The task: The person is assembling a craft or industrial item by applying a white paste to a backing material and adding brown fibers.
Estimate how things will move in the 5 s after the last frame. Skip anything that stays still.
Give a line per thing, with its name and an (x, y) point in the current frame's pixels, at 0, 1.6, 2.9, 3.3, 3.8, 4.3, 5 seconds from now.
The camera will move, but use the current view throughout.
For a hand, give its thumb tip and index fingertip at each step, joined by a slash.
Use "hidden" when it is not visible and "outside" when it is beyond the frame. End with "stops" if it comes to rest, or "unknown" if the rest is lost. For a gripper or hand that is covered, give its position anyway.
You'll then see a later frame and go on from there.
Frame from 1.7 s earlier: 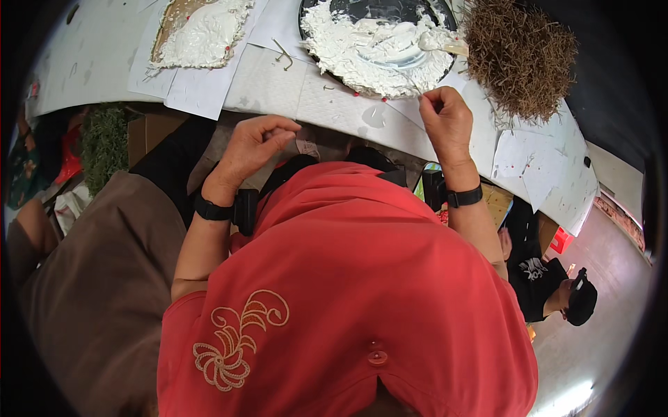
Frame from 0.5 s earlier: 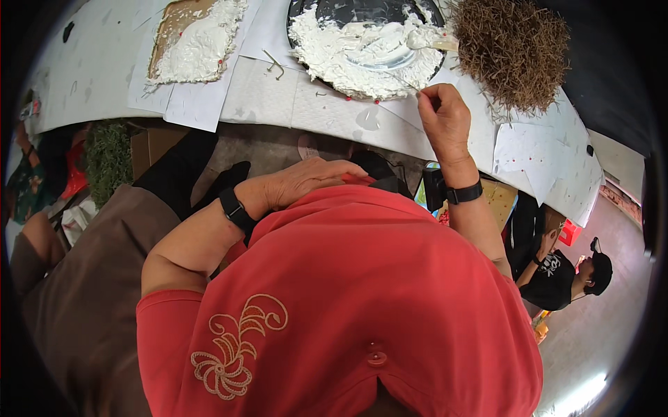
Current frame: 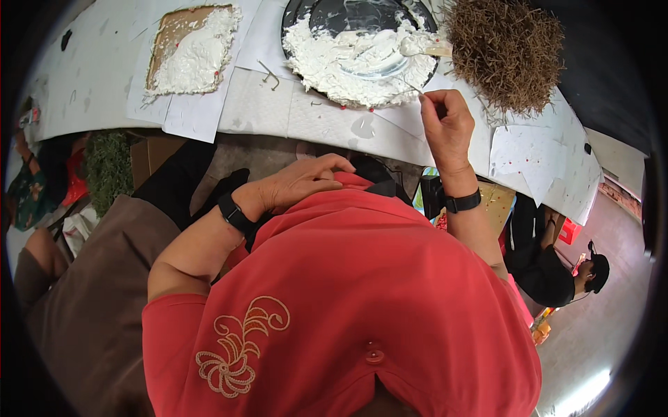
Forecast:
thin brown twig: (410, 85) (284, 161) hidden hidden (189, 193) hidden hidden
left hand: (336, 184)/(350, 171) (268, 164)/(271, 154) (157, 150)/(164, 145) (159, 156)/(166, 151) (161, 173)/(167, 169) (151, 143)/(156, 140) (131, 111)/(129, 104)
right hand: (420, 98)/(424, 99) (510, 164)/(509, 166) (455, 137)/(460, 140) (454, 138)/(457, 139) (456, 140)/(453, 140) (460, 137)/(460, 138) (461, 139)/(462, 142)

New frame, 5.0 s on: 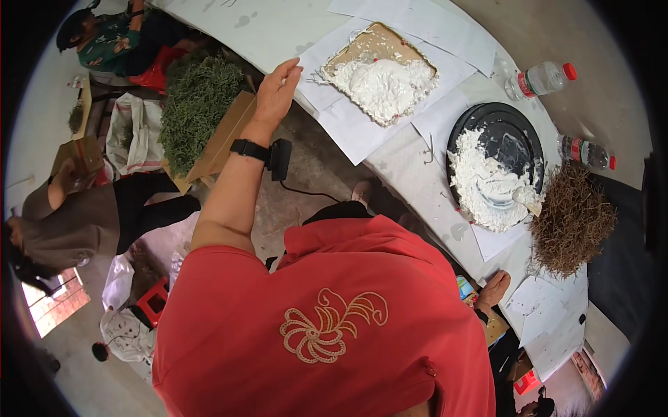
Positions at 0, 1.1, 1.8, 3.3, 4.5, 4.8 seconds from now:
paste-covered wooden spatula: (531, 202) (531, 202) (531, 202) (532, 203) (510, 225) (488, 225)
left hand: (298, 72)/(297, 63) (314, 43)/(312, 46) (309, 56)/(306, 57) (283, 166)/(288, 169) (293, 159)/(297, 162) (295, 155)/(299, 158)
right hand: (502, 271)/(500, 273) (502, 271)/(499, 273) (502, 271)/(501, 272) (534, 208)/(534, 206) (513, 228)/(515, 228) (479, 237)/(480, 236)

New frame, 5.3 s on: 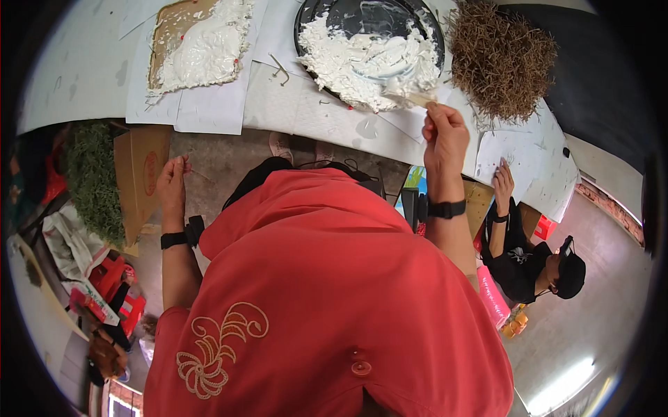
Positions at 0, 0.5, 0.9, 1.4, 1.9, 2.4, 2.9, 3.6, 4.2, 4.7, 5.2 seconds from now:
paste-covered wooden spatula: (411, 97) (413, 101) (422, 91) (448, 94) (365, 66) (286, 38) (284, 48) (251, 59) (256, 23) outside (468, 83)
thin brown twig: (200, 175) (204, 175) (205, 202) (189, 181) (108, 170) hidden hidden hidden hidden hidden (145, 165)
left hand: (178, 159)/(186, 158) (186, 171)/(191, 169) (187, 190)/(192, 189) (167, 187)/(172, 186) (136, 129)/(139, 125) (144, 107)/(145, 95) (150, 105)/(153, 86) (150, 107)/(156, 86) (144, 107)/(150, 88) (144, 106)/(147, 88) (127, 131)/(127, 113)
right hand: (430, 106)/(435, 109) (433, 107)/(437, 111) (448, 102)/(450, 103) (464, 111)/(464, 111) (368, 74)/(369, 72) (263, 38)/(267, 40) (263, 41)/(270, 43) (231, 53)/(236, 55) (237, 24)/(238, 29) outside (477, 106)/(468, 102)

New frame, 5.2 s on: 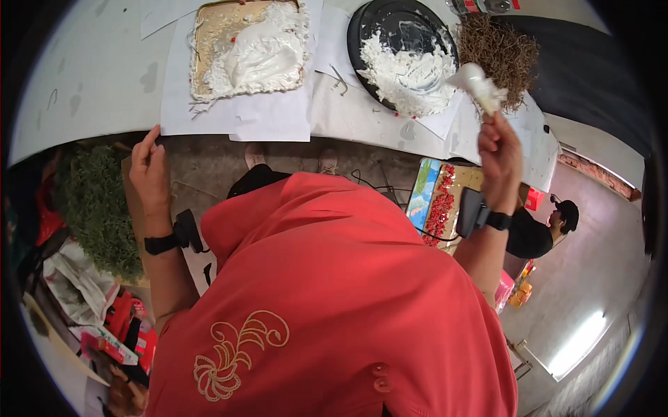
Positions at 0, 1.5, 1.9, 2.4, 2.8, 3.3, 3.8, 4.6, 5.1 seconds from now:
paste-covered wooden spatula: (481, 91) (452, 109) (457, 111) (455, 112) (438, 117) (451, 111) (464, 109) (454, 107) (453, 112)
thin brown twig: (186, 185) (259, 190) (266, 194) (269, 197) (266, 198) hidden hidden hidden hidden
left hand: (160, 147)/(158, 126) (236, 214)/(230, 193) (244, 224)/(237, 203) (238, 221)/(228, 201) (237, 217)/(227, 197) (257, 205)/(245, 188) (283, 196)/(275, 178) (287, 173)/(282, 157) (288, 178)/(282, 161)
right hand: (500, 113)/(492, 109) (454, 119)/(455, 116) (458, 115)/(462, 114) (454, 119)/(459, 119) (444, 122)/(447, 122) (454, 119)/(458, 119) (466, 113)/(469, 114) stops

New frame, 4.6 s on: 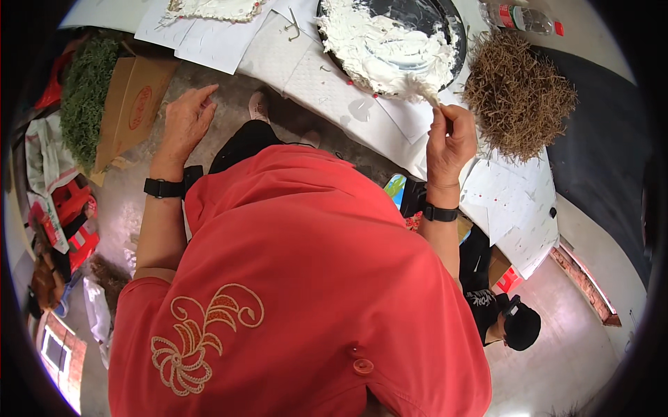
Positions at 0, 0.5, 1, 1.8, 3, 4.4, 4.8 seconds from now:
paste-covered wooden spatula: (426, 92) (424, 98) (450, 95) (452, 67) stops
left hand: (212, 105)/(216, 87) (210, 109)/(212, 90) (204, 112)/(206, 93) (204, 119)/(204, 100) (273, 63)/(278, 43) (247, 100)/(251, 87) (255, 101)/(258, 82)
right hand: (443, 113)/(448, 111) (442, 112)/(446, 113) (461, 111)/(462, 108) (481, 98)/(477, 96) (420, 157)/(428, 140) (436, 158)/(439, 149) (495, 122)/(519, 119)

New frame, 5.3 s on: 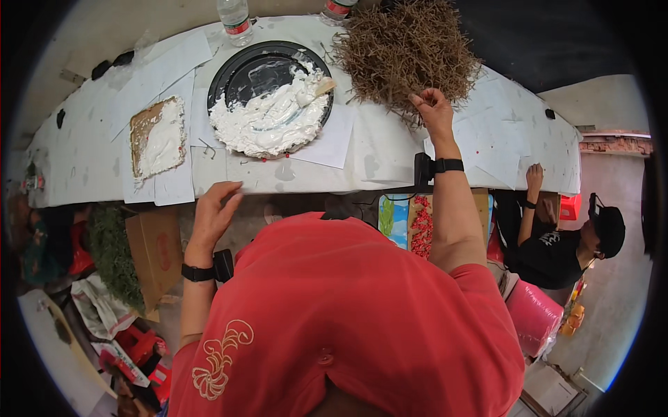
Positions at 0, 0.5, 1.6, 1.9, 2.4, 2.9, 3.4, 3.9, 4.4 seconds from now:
small bunch of brown twigs: (409, 113) (405, 128) (391, 140) (386, 139) (384, 132) (378, 132) (372, 133) (363, 142) (311, 140)
thin brown twig: hidden hidden hidden hidden hidden hidden hidden (384, 125) (337, 148)
left hand: (237, 197)/(236, 184) (371, 155)/(372, 142) (375, 125)/(372, 123) (380, 128)/(372, 121) (389, 123)/(386, 130) (384, 122)/(380, 125) (379, 127)/(376, 131) (378, 140)/(376, 143) (328, 142)/(329, 144)
right hand: (413, 96)/(420, 94) (420, 115)/(421, 116) (421, 134)/(426, 125) (398, 140)/(397, 129) (395, 136)/(388, 133) (394, 132)/(390, 129) (393, 134)/(389, 135) (390, 118)/(390, 122) (351, 151)/(346, 148)

